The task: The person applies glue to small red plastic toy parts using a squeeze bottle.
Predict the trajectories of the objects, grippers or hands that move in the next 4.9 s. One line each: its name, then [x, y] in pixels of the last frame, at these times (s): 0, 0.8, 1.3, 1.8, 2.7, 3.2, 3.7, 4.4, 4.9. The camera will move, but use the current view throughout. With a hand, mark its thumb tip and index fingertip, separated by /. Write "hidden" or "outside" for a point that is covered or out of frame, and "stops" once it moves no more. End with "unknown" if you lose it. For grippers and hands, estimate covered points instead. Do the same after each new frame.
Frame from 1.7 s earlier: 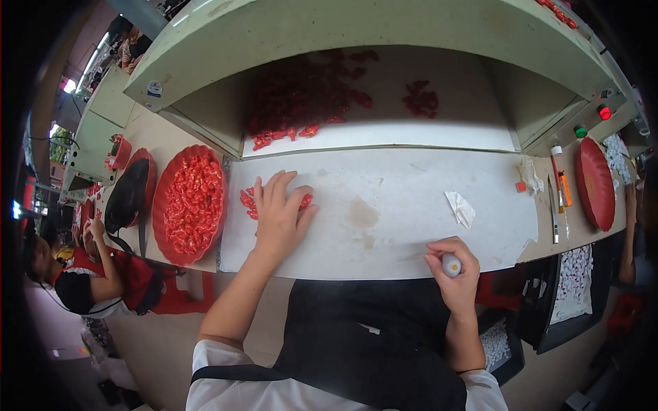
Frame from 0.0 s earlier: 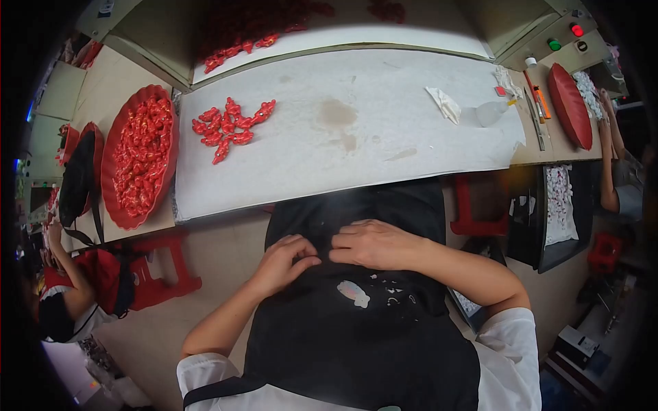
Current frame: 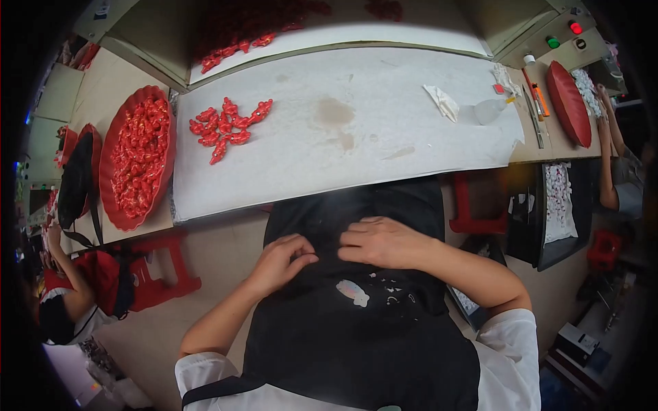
left hand: [314, 260]/[308, 255] [406, 205]/[406, 200] [411, 206]/[409, 199] [413, 218]/[411, 212] [422, 224]/[420, 218] [415, 217]/[411, 209] [388, 205]/[388, 187] [203, 179]/[204, 163] [267, 177]/[269, 175]
right hand: [358, 256]/[354, 253] [371, 264]/[377, 243] [391, 234]/[390, 220] [402, 235]/[404, 221] [413, 239]/[410, 231] [400, 231]/[399, 219] [215, 129]/[211, 136] [219, 149]/[218, 150] [319, 195]/[322, 196]

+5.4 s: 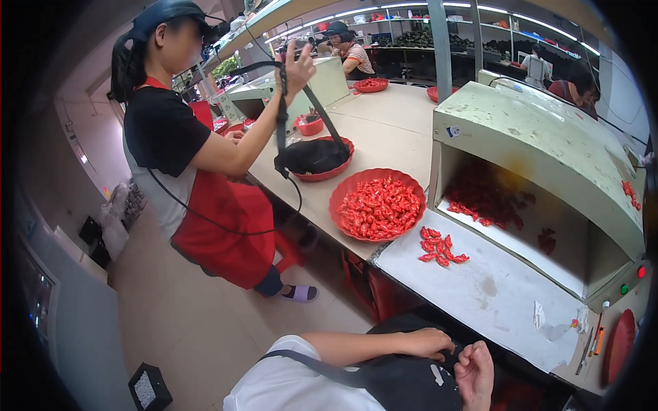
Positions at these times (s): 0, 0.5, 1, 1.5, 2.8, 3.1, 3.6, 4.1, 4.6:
left hand: [446, 359]/[452, 351] [461, 360]/[462, 357] [456, 359]/[457, 354] [456, 358]/[460, 354] [457, 410]/outside outside [445, 380]/[456, 385] [428, 364]/[435, 365] [395, 325]/[405, 322]
right hand: [477, 351]/[477, 349] [455, 377]/[458, 376] [451, 379]/[452, 379] [452, 392]/[456, 384] outside outside outside [444, 403]/[450, 399] [471, 395]/[478, 391]

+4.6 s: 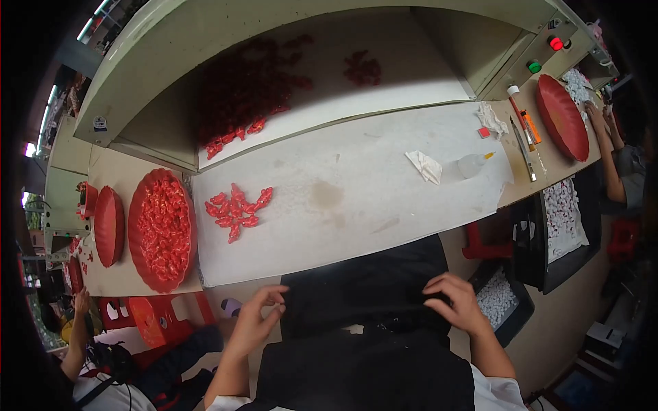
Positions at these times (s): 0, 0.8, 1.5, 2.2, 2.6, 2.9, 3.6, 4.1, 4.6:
translucent glue squeeze bottle with yellow nozzle: [471, 164] [475, 174] [430, 202] [434, 213] [454, 224] [441, 234] [418, 257] [418, 259] [419, 263]
red plastic toy body with gold markings: hidden [332, 92] [360, 206] [376, 220] [370, 225] stops
left hand: [286, 312]/[290, 300] [327, 103]/[332, 88] [354, 221]/[363, 193] [365, 226]/[371, 207] [358, 227]/[366, 209] [355, 227]/[363, 209] [358, 226]/[365, 210] stops
right hand: [427, 301]/[430, 292] [470, 185]/[479, 165] [436, 215]/[430, 183] [435, 227]/[434, 195] [448, 244]/[469, 216] [432, 259]/[460, 229] [397, 283]/[434, 253] [395, 286]/[433, 256] [396, 289]/[434, 259]

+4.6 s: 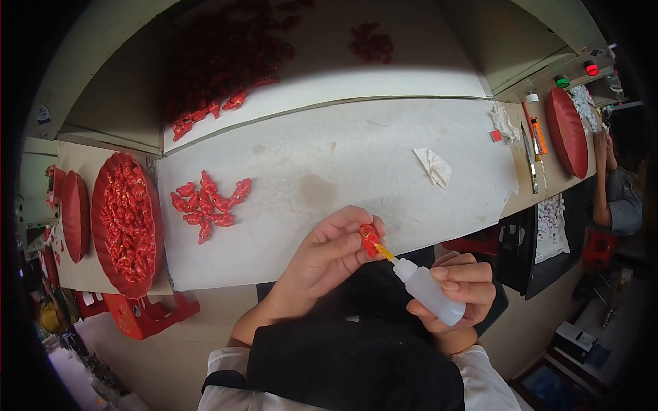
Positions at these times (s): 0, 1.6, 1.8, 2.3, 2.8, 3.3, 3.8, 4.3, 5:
translucent glue squeeze bottle with yellow nozzle: [429, 292] [428, 290] [431, 291] [427, 295] [438, 290] [402, 78] [351, 26] [351, 21] [451, 209]
red plastic toy body with gold markings: [370, 239] hidden [370, 240] [369, 242] [373, 237] [313, 237] [350, 231] [350, 232] [371, 234]
right hand: [394, 310]/[445, 287] [392, 310]/[442, 284] [394, 313]/[445, 286] [395, 316]/[443, 291] [402, 306]/[455, 283] [391, 84]/[404, 71] [360, 36]/[357, 25] [349, 32]/[345, 21] [409, 213]/[411, 199]

